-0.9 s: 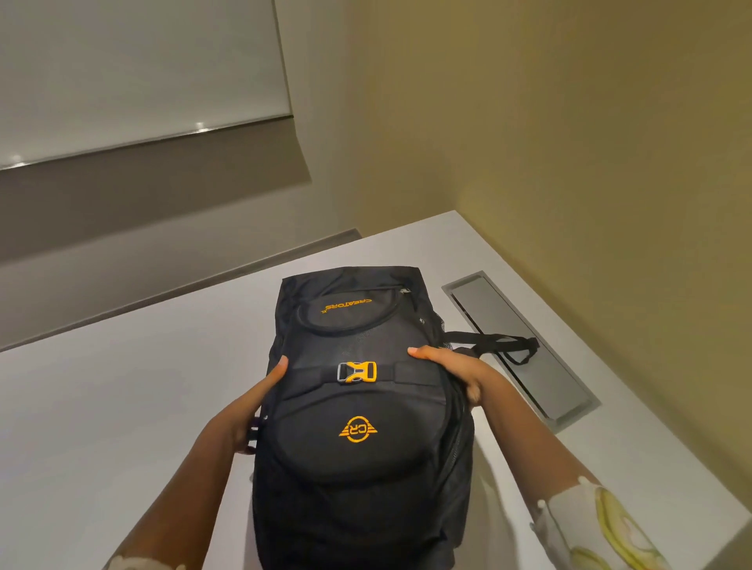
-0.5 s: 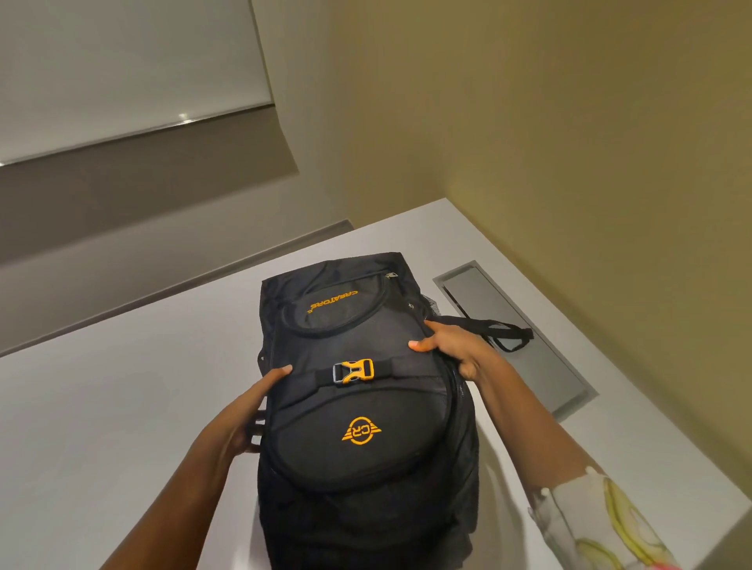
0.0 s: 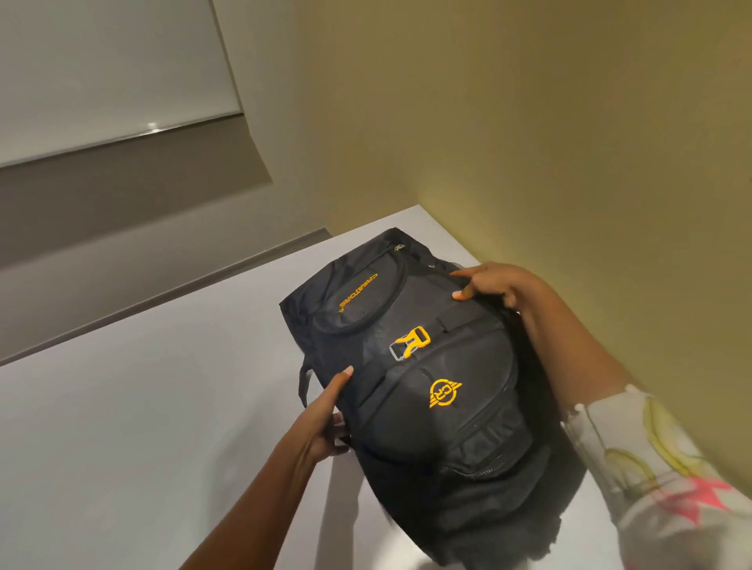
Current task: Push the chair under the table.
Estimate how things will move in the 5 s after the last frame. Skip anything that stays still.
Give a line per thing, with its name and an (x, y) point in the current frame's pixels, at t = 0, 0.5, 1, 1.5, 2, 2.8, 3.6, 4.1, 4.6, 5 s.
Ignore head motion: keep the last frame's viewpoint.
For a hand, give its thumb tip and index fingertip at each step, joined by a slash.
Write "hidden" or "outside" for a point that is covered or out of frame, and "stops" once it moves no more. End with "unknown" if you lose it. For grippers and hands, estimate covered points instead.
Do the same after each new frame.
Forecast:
black backpack: (429, 382) (491, 378) (493, 375) (492, 368) (482, 357) stops
left hand: (354, 368)/(351, 394) (446, 337)/(418, 366) (448, 341)/(414, 359) (475, 358)/(443, 311) (558, 450)/(527, 374) outside unknown
right hand: (453, 299)/(448, 276) (544, 293)/(545, 274) (511, 316)/(527, 295) (523, 333)/(534, 307) (572, 425)/(578, 386) outside unknown

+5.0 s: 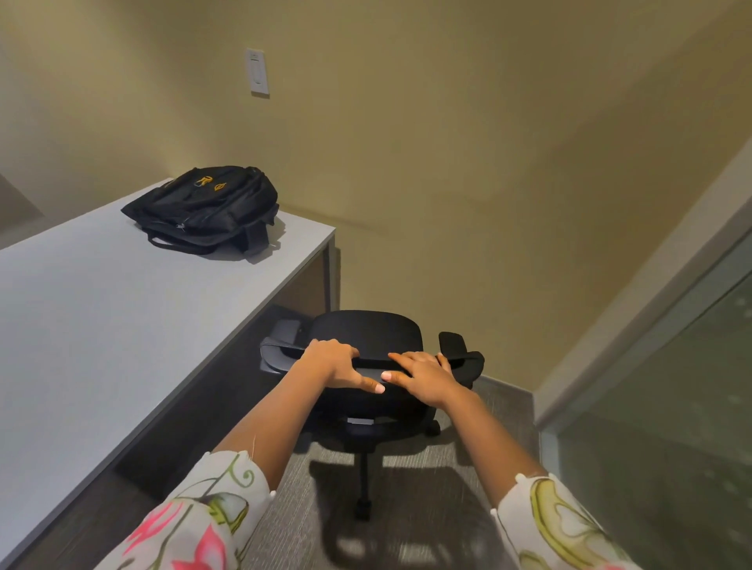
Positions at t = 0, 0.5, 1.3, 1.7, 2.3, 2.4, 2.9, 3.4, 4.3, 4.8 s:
black office chair: (367, 381) (375, 438) (406, 449) (405, 429) (386, 378) (379, 368) (360, 345) (347, 316) (316, 301) (288, 301)
left hand: (385, 386)/(358, 354) (417, 467)/(373, 414) (503, 481)/(438, 451) (500, 440)/(439, 421) (459, 361)/(407, 357) (452, 349)/(401, 346) (421, 312)/(377, 323) (403, 275)/(366, 291) (348, 258)/(314, 270) (311, 261)/(273, 275)
right hand: (385, 372)/(391, 352) (411, 440)/(410, 407) (487, 423)/(474, 420) (480, 394)/(466, 391) (441, 328)/(424, 329) (431, 318)/(416, 319) (397, 292)/(383, 292) (375, 264)/(363, 267) (327, 245)/(320, 252) (291, 249)/(287, 258)

